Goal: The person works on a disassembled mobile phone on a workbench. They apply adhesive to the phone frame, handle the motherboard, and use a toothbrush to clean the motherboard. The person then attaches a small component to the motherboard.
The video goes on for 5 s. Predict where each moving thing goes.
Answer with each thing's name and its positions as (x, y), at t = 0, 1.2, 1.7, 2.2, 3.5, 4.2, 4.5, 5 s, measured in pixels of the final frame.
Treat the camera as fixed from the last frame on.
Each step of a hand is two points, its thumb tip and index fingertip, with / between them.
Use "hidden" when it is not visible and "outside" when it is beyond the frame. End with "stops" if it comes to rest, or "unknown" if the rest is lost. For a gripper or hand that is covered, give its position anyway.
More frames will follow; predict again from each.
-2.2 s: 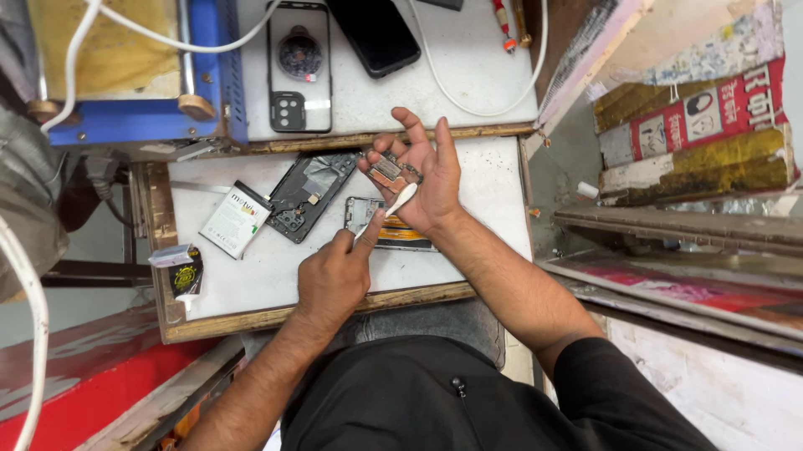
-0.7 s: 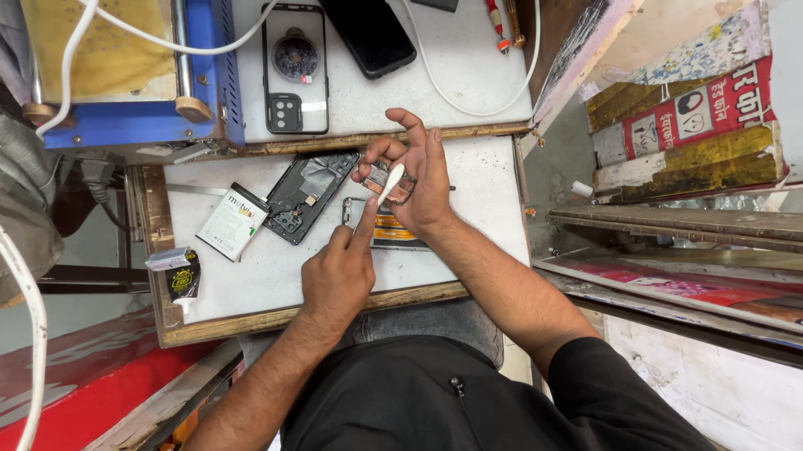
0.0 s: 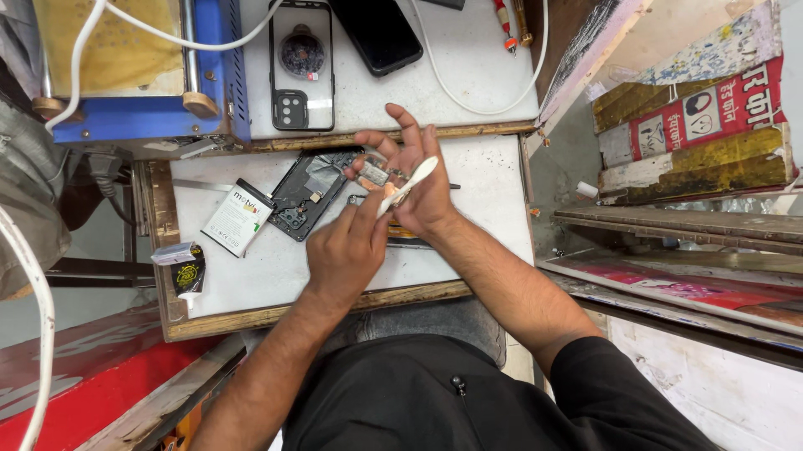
phone motherboard: (380, 177) (409, 165) (414, 167) (413, 166) (406, 174) (413, 169) (409, 172) (401, 181)
white toothbrush: (390, 200) (373, 185) (372, 200) (369, 197) (404, 222) (377, 205) (371, 199) (368, 200)
left hand: (387, 217)/(378, 190) (369, 201)/(372, 190) (373, 228)/(367, 208) (377, 231)/(367, 212) (388, 235)/(379, 217) (372, 226)/(362, 210) stops
right hand: (432, 123)/(388, 107) (448, 118)/(399, 121) (454, 120)/(410, 132) (455, 119)/(410, 132) (452, 123)/(405, 137) (455, 119)/(409, 131) (453, 119)/(403, 131) (443, 122)/(396, 139)

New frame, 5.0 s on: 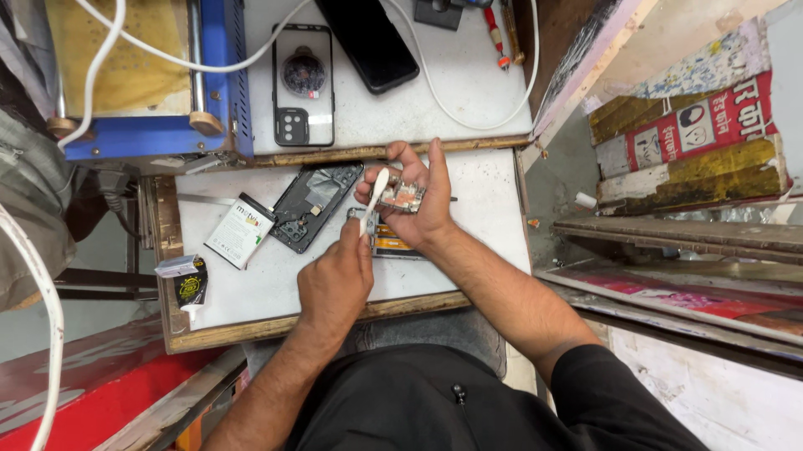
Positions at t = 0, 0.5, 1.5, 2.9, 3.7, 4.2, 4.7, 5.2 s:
phone motherboard: (400, 194) (392, 201) (387, 202) (339, 216) (373, 174) (371, 179) stops
white toothbrush: (368, 213) (359, 217) (210, 195) (193, 218) stops
small gold-backed camera module: (315, 210) (315, 210) (315, 210) (315, 210) (315, 210) (319, 206) (323, 203) (335, 196)
left hand: (367, 238)/(357, 223) (355, 240)/(346, 224) (259, 218)/(234, 192) (343, 243)/(308, 216) (291, 228)/(279, 208) (320, 218)/(312, 207) (317, 205)/(316, 196) (333, 201)/(331, 184)
right hand: (441, 136)/(395, 153) (429, 143)/(383, 160) (419, 135)/(358, 150) (375, 171)/(352, 160) (375, 177)/(355, 151) (373, 186)/(354, 160) (362, 190)/(352, 169) (360, 193)/(355, 170)

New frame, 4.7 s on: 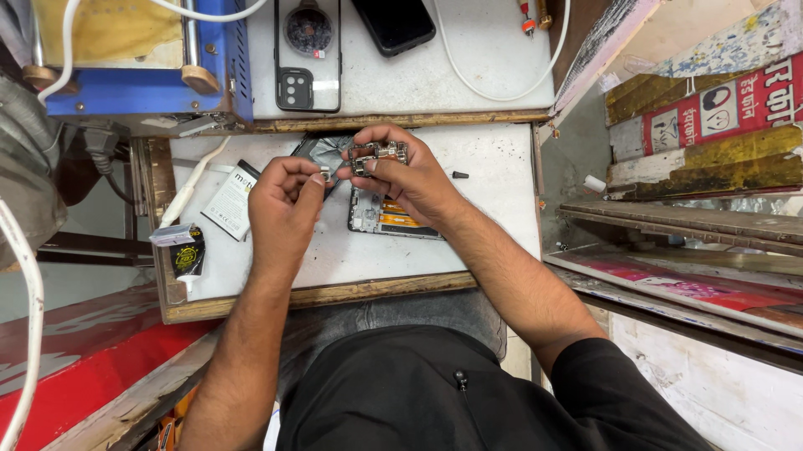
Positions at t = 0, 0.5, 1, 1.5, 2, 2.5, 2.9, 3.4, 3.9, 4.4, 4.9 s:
phone motherboard: (379, 157) (379, 155) (374, 154) (376, 159) (378, 167) (380, 170) (378, 174) (373, 171) (376, 153) stops
small gold-backed camera module: (326, 174) (339, 168) (343, 164) (349, 158) (354, 164) (357, 166) (355, 172) (353, 168) (358, 149) stops
left hand: (320, 176)/(319, 167) (336, 173)/(335, 155) (338, 172)/(336, 163) (350, 166)/(343, 154) (349, 175)/(349, 161) (351, 173)/(350, 166) (347, 176)/(347, 173) (333, 175)/(331, 165) (307, 206)/(300, 194) (309, 205)/(293, 197) (307, 197)/(299, 191)
right hand: (368, 162)/(358, 140) (365, 166)/(361, 141) (369, 158)/(361, 136) (363, 165)/(354, 149) (362, 172)/(359, 154) (365, 175)/(361, 159) (362, 181)/(357, 165) (361, 178)/(354, 147) (371, 161)/(366, 119) stops

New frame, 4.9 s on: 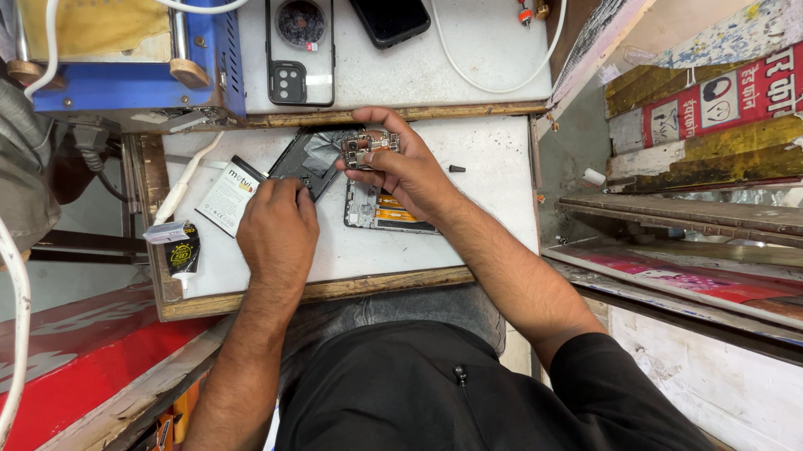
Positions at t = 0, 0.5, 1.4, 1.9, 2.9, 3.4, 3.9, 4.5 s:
small black camera module: hidden (297, 186) (320, 183) (344, 165) (345, 168) (347, 168) (352, 165) (358, 150)
left hand: (304, 192)/(295, 187) (293, 188)/(294, 176) (315, 182)/(319, 178) (339, 168)/(341, 162) (340, 170)/(337, 160) (342, 168)/(339, 160) (328, 167)/(326, 156) (314, 195)/(302, 184)

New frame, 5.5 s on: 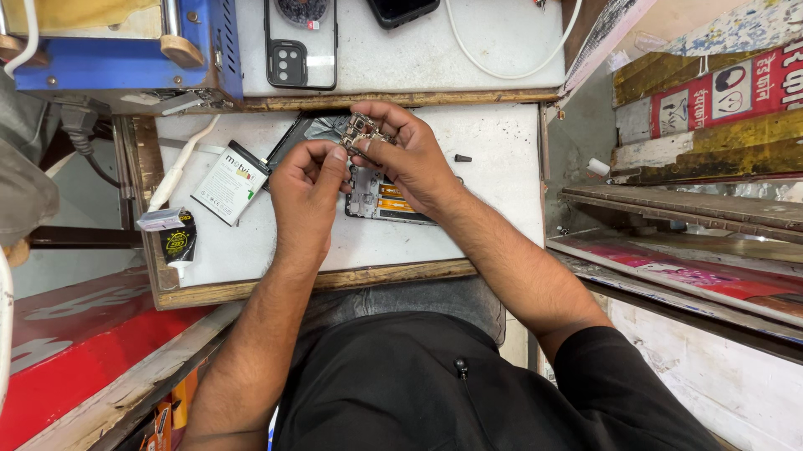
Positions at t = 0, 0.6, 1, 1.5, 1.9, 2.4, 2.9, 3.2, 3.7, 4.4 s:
phone motherboard: (365, 135) (367, 137) (364, 141) (362, 141) (366, 141) (368, 146) (379, 152) (389, 157) (365, 144) (367, 151)
left hand: (341, 152)/(345, 154) (341, 150)/(343, 147) (339, 149)/(340, 147) (340, 155)/(339, 151) (344, 156)/(343, 157) (345, 157)/(342, 152) (361, 168)/(350, 162) (370, 175)/(360, 168) (344, 157)/(339, 147) (346, 148)/(343, 145)
right hand: (362, 144)/(355, 109) (355, 146)/(353, 115) (351, 152)/(347, 121) (349, 155)/(343, 124) (354, 153)/(347, 127) (355, 155)/(350, 139) (371, 164)/(365, 151) (381, 172)/(375, 159) (356, 158)/(340, 127) (360, 159)/(340, 124)

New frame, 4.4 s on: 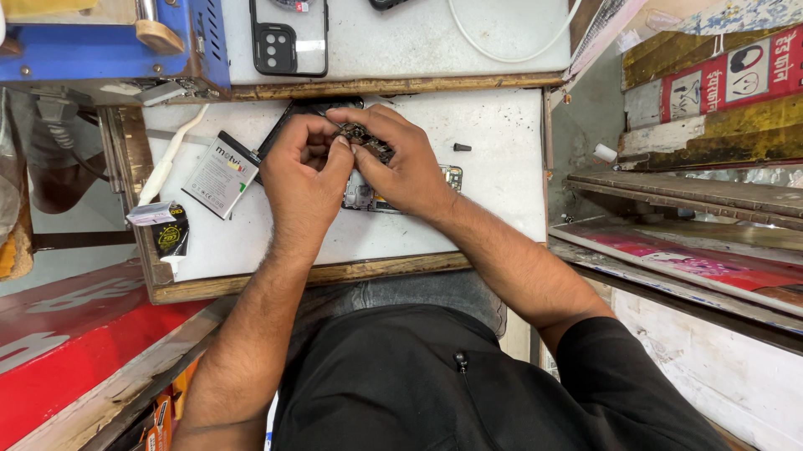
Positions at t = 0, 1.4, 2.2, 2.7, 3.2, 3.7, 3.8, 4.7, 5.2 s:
phone motherboard: (364, 140) (345, 135) (347, 138) (349, 139) (349, 140) (347, 133) stops
left hand: (342, 138)/(339, 134) (323, 153)/(327, 152) (320, 157)/(331, 152) (321, 160)/(329, 155) (322, 161)/(331, 155) (325, 158)/(318, 148) (324, 154)/(317, 145) (297, 166)/(290, 166) (314, 167)/(308, 158)
right hand: (356, 149)/(335, 112) (357, 137)/(344, 86) (358, 139)/(346, 88) stops

